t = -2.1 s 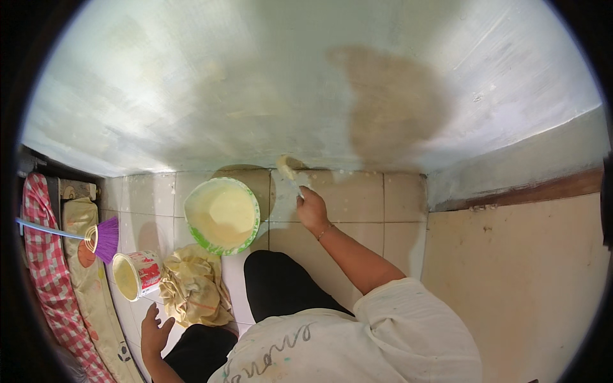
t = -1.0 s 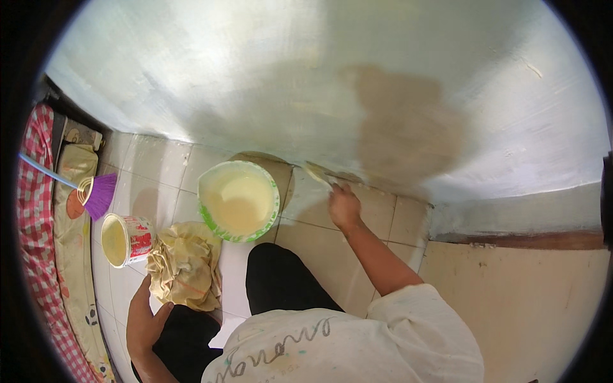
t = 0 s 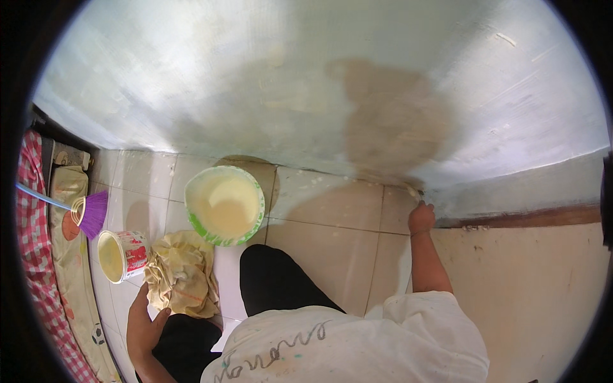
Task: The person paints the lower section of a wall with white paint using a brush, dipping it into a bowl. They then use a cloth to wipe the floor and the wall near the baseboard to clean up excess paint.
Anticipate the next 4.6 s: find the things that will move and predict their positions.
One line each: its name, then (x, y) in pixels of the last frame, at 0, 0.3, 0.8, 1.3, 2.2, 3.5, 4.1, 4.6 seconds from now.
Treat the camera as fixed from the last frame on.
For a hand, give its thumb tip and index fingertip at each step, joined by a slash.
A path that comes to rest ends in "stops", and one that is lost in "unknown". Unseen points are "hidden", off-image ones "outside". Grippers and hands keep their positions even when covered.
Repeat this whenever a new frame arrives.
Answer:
paintbrush: (417, 196) (348, 185) (424, 202) (426, 201) (444, 207) (435, 197) (497, 187) (473, 190)
left hand: (167, 315)/(146, 284) (165, 313)/(145, 282) (165, 311)/(146, 284) (166, 307)/(147, 282) (160, 311)/(142, 279) (163, 305)/(147, 276) (157, 307)/(141, 275) (157, 306)/(140, 276)
right hand: (418, 206)/(419, 205) (358, 200)/(360, 192) (421, 210)/(422, 212) (418, 211)/(419, 215) (436, 215)/(441, 210) (433, 201)/(437, 200) (478, 199)/(483, 190) (471, 194)/(473, 193)

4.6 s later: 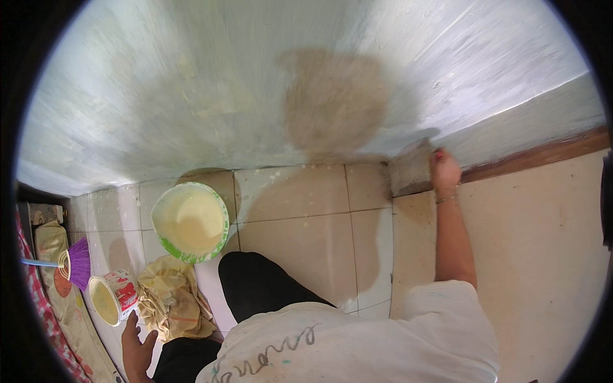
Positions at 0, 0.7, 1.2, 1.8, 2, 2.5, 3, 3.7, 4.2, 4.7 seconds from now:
paintbrush: (437, 150) (392, 164) (395, 163) (393, 172) (415, 164) (392, 165) (387, 166) (384, 170) (370, 172) (349, 174)
right hand: (435, 154)/(438, 153) (392, 170)/(394, 167) (397, 168)/(403, 164) (406, 176)/(400, 178) (407, 169)/(406, 171) (403, 168)/(399, 168) (400, 167)/(396, 168) (402, 172)/(396, 171) (378, 171)/(375, 172) (362, 174)/(358, 175)

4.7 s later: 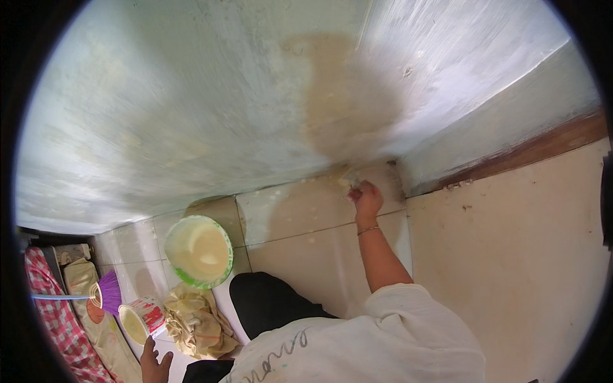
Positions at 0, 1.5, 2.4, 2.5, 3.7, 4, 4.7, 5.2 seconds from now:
paintbrush: (351, 181) (276, 194) (334, 179) (331, 179) (168, 214) (165, 222) (194, 217) (217, 210)
left hand: (168, 359)/(147, 338) (172, 361)/(157, 350) (172, 368)/(163, 362) (172, 368)/(164, 362) (190, 328)/(189, 326) (188, 286)/(192, 281) (196, 264)/(203, 260) (193, 267)/(194, 265)
right hand: (365, 180)/(361, 180) (286, 197)/(286, 194) (342, 190)/(340, 187) (340, 190)/(338, 187) (175, 216)/(171, 210) (173, 228)/(165, 218) (205, 226)/(199, 215) (228, 218)/(222, 207)

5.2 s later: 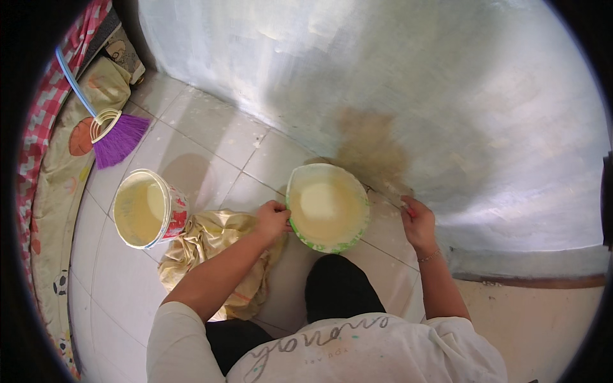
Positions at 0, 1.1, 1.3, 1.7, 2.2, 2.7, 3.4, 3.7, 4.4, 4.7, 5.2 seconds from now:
paintbrush: (397, 196) (316, 155) (350, 175) (432, 232) (344, 170) (255, 120) (243, 115) (320, 147) (259, 114) (336, 153) (296, 134)
green paint bowl: (328, 208) (276, 205) stops
left hand: (291, 212)/(288, 210) (213, 230)/(215, 231) (206, 246)/(207, 245) (209, 271)/(203, 264) (231, 270)/(217, 246) (237, 270)/(224, 248) (238, 273)/(226, 250) (237, 272)/(227, 249) (237, 269)/(225, 246) stops
right hand: (404, 210)/(405, 199) (321, 172)/(315, 164) (353, 191)/(350, 184) (432, 243)/(431, 238) (352, 178)/(355, 179) (259, 122)/(264, 122) (249, 121)/(253, 118) (326, 154)/(323, 147) (264, 115)/(263, 111) (346, 157)/(343, 151) (315, 141)/(319, 132)

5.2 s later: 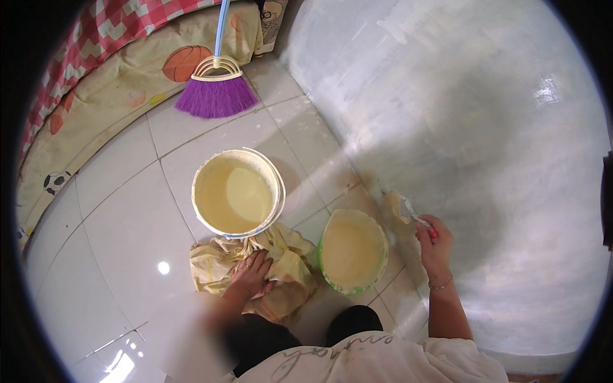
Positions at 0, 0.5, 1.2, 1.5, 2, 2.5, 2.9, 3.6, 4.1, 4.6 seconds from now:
paintbrush: (407, 211) (419, 256) (408, 260) (399, 260) (398, 260) (358, 236) (228, 241) (172, 241) (191, 272) (159, 286)
green paint bowl: (352, 251) (352, 251) (352, 251) (352, 251) (352, 251) (352, 251) (352, 251) (353, 247) (328, 218) (233, 194)
white paint bucket with red label: (238, 193) (238, 193) (223, 189) (153, 184) (88, 192) (79, 190) stops
left hand: (273, 284)/(271, 259) (204, 239)/(206, 234) (199, 205)/(197, 209) (136, 208)/(135, 209) (82, 209)/(82, 214) (88, 217)/(92, 212) (251, 270)/(264, 267) (194, 255)/(200, 255) (208, 287)/(213, 279) (181, 294)/(190, 290)
right hand: (420, 224)/(422, 218) (451, 261)/(442, 260) (441, 264)/(435, 262) (432, 263)/(426, 262) (435, 262)/(428, 259) (403, 267)/(390, 248) (258, 278)/(250, 261) (381, 274)/(373, 268) (358, 244)/(352, 237) (273, 209)/(266, 204)

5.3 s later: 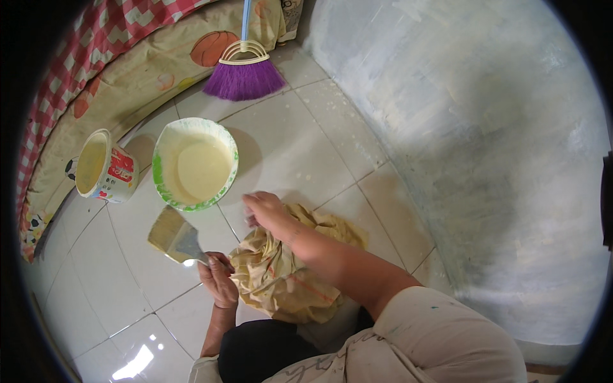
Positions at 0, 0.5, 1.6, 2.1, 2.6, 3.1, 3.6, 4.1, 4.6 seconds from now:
paintbrush: (183, 242) (260, 188) (263, 150) (272, 159) (271, 167) stops
crumpled yellow cloth: (295, 265) (304, 248) (328, 185) (317, 125) (320, 151) (323, 139) (313, 111) (313, 106) (320, 128)
left hand: (209, 258)/(220, 258) (267, 213)/(264, 213) (269, 172)/(262, 161) (273, 174)/(268, 162) stops
right hand: (243, 197)/(243, 204) (288, 265)/(296, 235) (318, 175)/(337, 156) (316, 108)/(325, 103) (318, 139)/(323, 131) (323, 127)/(331, 126) (314, 99)/(323, 102) (311, 88)/(318, 90) (316, 117)/(323, 118)

